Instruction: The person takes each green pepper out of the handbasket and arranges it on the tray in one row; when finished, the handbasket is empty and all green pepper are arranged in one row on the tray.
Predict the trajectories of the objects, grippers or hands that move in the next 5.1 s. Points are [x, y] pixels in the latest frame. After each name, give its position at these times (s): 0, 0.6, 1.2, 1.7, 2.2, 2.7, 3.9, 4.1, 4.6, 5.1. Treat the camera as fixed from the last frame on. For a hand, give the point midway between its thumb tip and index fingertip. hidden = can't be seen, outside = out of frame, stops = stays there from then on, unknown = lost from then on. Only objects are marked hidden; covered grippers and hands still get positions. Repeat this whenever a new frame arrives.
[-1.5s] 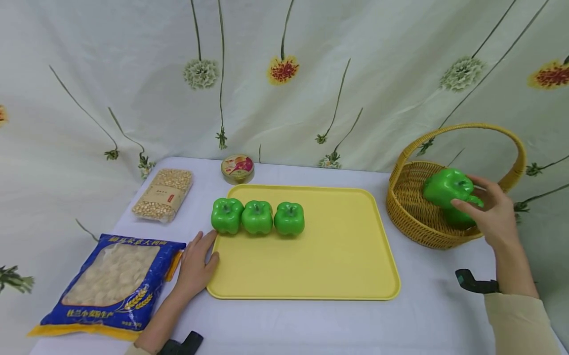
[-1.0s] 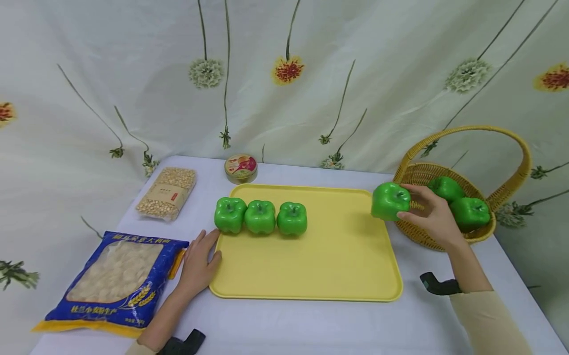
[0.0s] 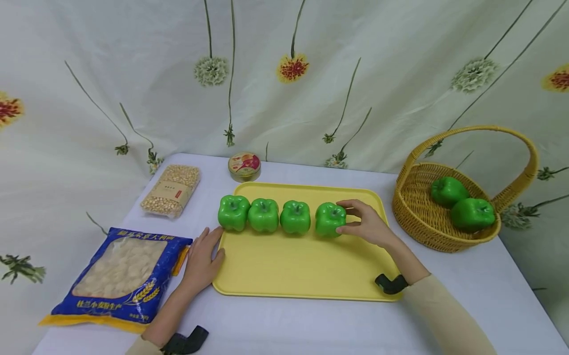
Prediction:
green bell pepper: [473, 214] [473, 214] [473, 214] [473, 214] [473, 214] [473, 214] [473, 213] [474, 213] [474, 213] [486, 201]
right hand: [325, 216] [320, 215] [325, 212] [362, 216] [442, 202] [482, 196] [472, 207] [471, 208] [470, 206] [482, 195]

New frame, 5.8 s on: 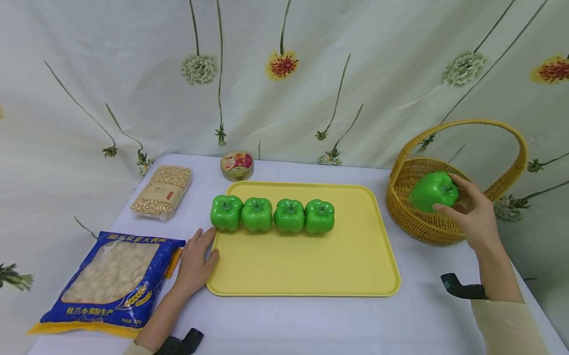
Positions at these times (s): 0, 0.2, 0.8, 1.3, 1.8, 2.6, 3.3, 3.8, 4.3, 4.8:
green bell pepper: [435, 192] [408, 197] [356, 213] [350, 217] stops
right hand: [429, 189] [402, 195] [347, 211] [339, 215] [342, 212] [382, 194] [453, 163] [439, 173] [434, 181] [436, 181]

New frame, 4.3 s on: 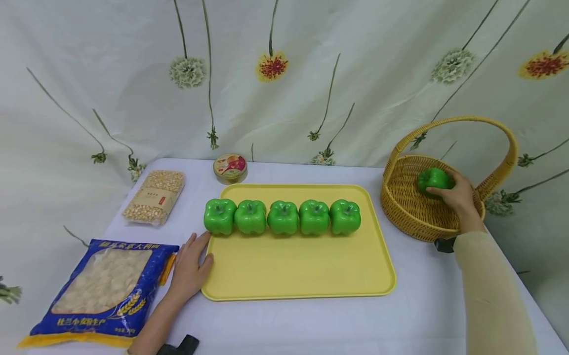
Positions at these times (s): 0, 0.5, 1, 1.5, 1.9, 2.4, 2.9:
green bell pepper: [436, 182] [434, 182] [436, 179] [453, 181] [442, 190] [400, 208] [378, 215]
right hand: [427, 178] [429, 178] [433, 176] [450, 184] [440, 195] [395, 213] [376, 217]

